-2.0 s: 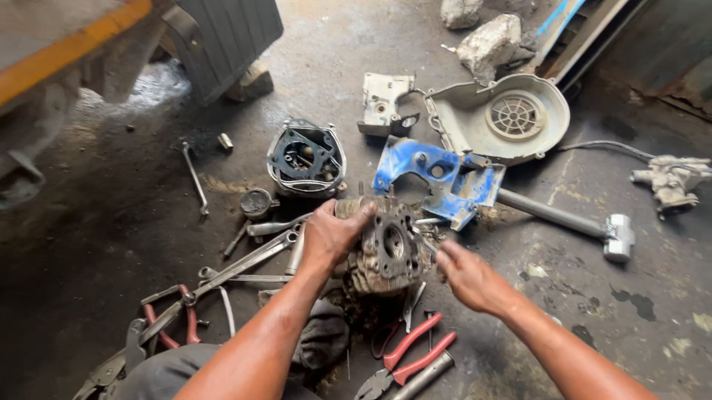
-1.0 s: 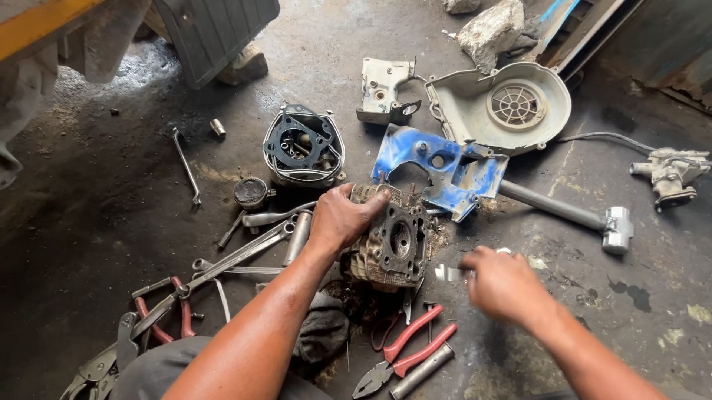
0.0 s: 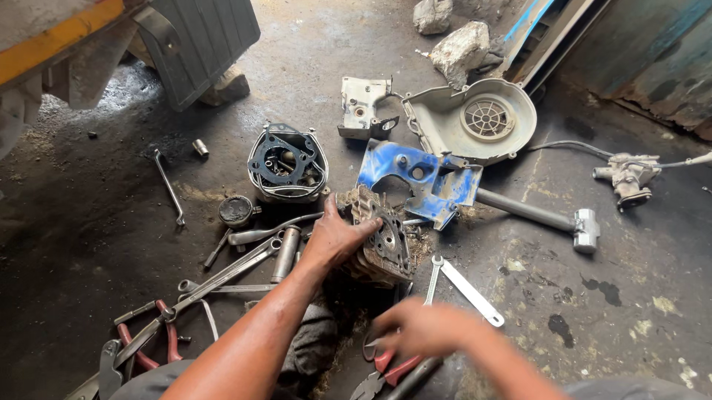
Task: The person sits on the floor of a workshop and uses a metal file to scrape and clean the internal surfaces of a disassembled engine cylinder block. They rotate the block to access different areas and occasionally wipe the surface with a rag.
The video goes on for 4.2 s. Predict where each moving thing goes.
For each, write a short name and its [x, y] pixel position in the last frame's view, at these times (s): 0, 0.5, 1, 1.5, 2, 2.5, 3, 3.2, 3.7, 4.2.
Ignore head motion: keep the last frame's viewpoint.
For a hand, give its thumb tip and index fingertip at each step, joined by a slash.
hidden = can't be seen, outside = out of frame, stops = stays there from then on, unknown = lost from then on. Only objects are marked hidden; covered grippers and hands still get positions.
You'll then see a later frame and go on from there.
thin green-handled screwdriver: [373, 340] [412, 249] [410, 247] [401, 241] [409, 242] [406, 240] [406, 239] [406, 242] [406, 240] [405, 235]
left hand: [377, 224]/[323, 194] [380, 221]/[343, 195] [381, 221]/[343, 195] [377, 220]/[347, 200] [374, 217]/[333, 193] [376, 220]/[330, 195] [375, 222]/[336, 199] [374, 219]/[331, 194] [377, 218]/[331, 193] [375, 220]/[344, 200]
right hand: [390, 337]/[381, 322] [417, 256]/[414, 249] [419, 253]/[410, 247] [404, 244]/[399, 237] [412, 248]/[406, 242] [408, 245]/[403, 239] [408, 243]/[402, 239] [410, 248]/[406, 244] [408, 247]/[406, 241] [403, 236]/[402, 230]

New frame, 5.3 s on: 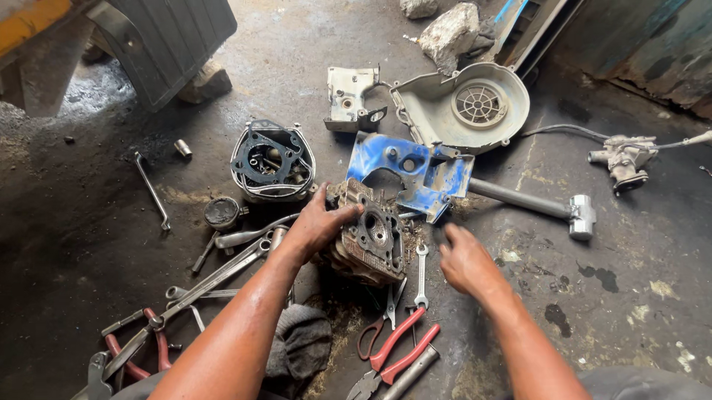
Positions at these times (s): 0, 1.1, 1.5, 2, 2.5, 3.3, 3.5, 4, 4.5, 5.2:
flat metal file: [442, 237] [436, 236] [440, 236] [439, 225] [439, 231] [440, 238] [438, 243] [436, 257] [435, 230] [431, 223]
right hand: [441, 245]/[443, 236] [394, 230]/[392, 230] [394, 238]/[390, 232] [398, 226]/[389, 222] [393, 230]/[388, 223] [392, 238]/[388, 235] [393, 245]/[387, 239] [391, 237]/[393, 227] [387, 230]/[380, 222] [376, 235]/[379, 224]

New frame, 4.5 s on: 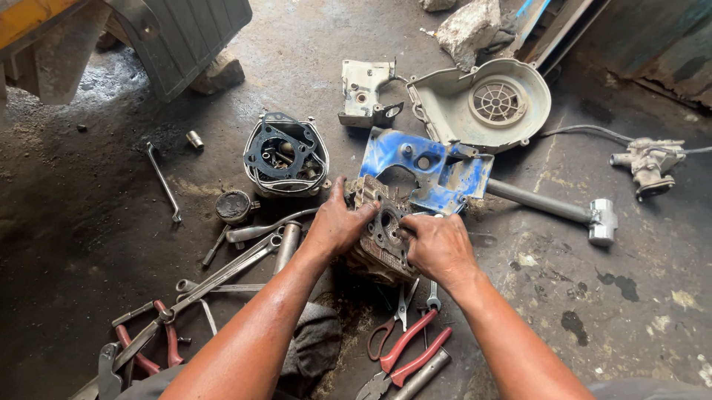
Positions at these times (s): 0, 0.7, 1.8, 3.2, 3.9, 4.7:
flat metal file: [464, 238] [459, 229] [462, 243] [424, 256] [425, 226] [422, 234]
right hand: [406, 233]/[399, 224] [394, 237]/[397, 226] [397, 241]/[396, 232] [407, 255]/[408, 242] [407, 217]/[412, 209] [406, 234]/[411, 234]

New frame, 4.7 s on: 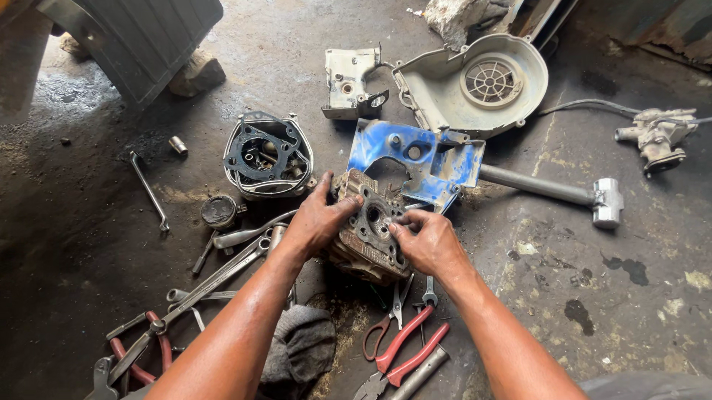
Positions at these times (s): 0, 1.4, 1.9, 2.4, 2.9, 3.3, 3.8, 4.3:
flat metal file: [409, 227] [406, 224] [405, 222] [398, 217] [418, 222] [412, 218] [438, 226] [427, 233]
left hand: [360, 201]/[324, 173] [363, 201]/[342, 161] [358, 200]/[337, 169] stops
right hand: [392, 228]/[399, 227] [395, 226]/[402, 226] [390, 224]/[399, 220] [382, 218]/[388, 213] [398, 220]/[394, 204] [396, 227]/[389, 216] [393, 215]/[389, 201] [381, 224]/[377, 213]

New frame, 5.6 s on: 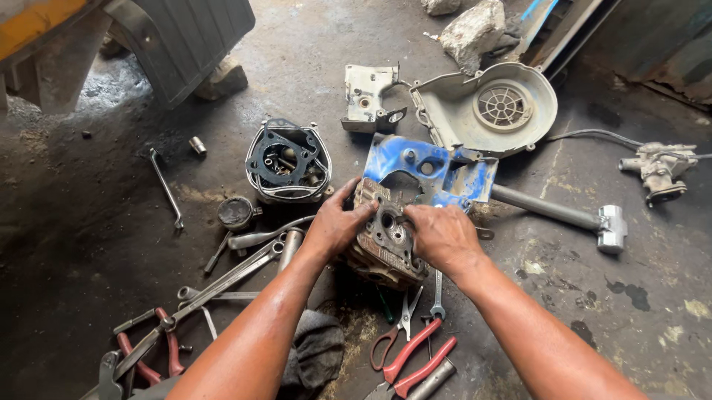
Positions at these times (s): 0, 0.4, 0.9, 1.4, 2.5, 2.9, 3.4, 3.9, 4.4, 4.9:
finned engine cylinder block: [385, 236] [385, 237] [384, 238] [384, 233] [381, 235] [378, 234] [382, 237] [388, 267] [385, 257] [380, 240]
flat metal file: [458, 230] [458, 228] [457, 224] [454, 224] [453, 228] [448, 234] [424, 238] [437, 259] [445, 250] [462, 258]
left hand: [376, 207]/[359, 178] [376, 207]/[359, 178] [375, 208]/[358, 176] [372, 204]/[356, 177] [371, 209]/[354, 180] [371, 205]/[355, 175] [373, 207]/[348, 175] [391, 250]/[366, 211] [376, 240]/[353, 206] [378, 204]/[355, 185]
right hand: [406, 224]/[407, 217] [420, 236]/[403, 222] [422, 238]/[401, 225] [418, 233]/[406, 226] [404, 231]/[401, 228] [392, 232]/[395, 228] [404, 244]/[409, 238] [439, 262]/[446, 253] [436, 250]/[438, 246] [421, 241]/[420, 229]

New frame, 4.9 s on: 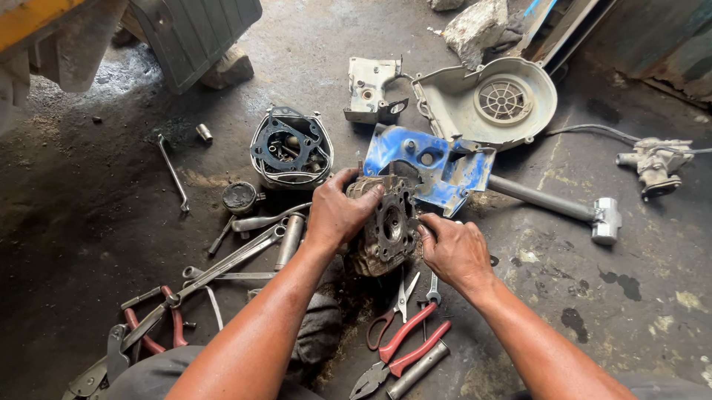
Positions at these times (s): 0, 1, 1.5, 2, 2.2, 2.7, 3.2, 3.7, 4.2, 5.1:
flat metal file: [458, 243] [456, 241] [448, 249] [421, 245] [417, 246] [429, 251] [433, 275] [440, 291] stops
gray rag: [315, 327] [315, 327] [315, 327] [315, 327] [315, 327] [315, 327] [315, 327] [324, 358] [395, 211] [411, 232]
right hand: [420, 228]/[420, 217] [412, 230]/[415, 231] [407, 240]/[409, 237] [403, 239]/[403, 244] [403, 239]/[403, 242] [408, 245]/[404, 235] [429, 279]/[424, 268] [345, 376]/[356, 356] [391, 221]/[394, 200] [385, 253]/[404, 222]

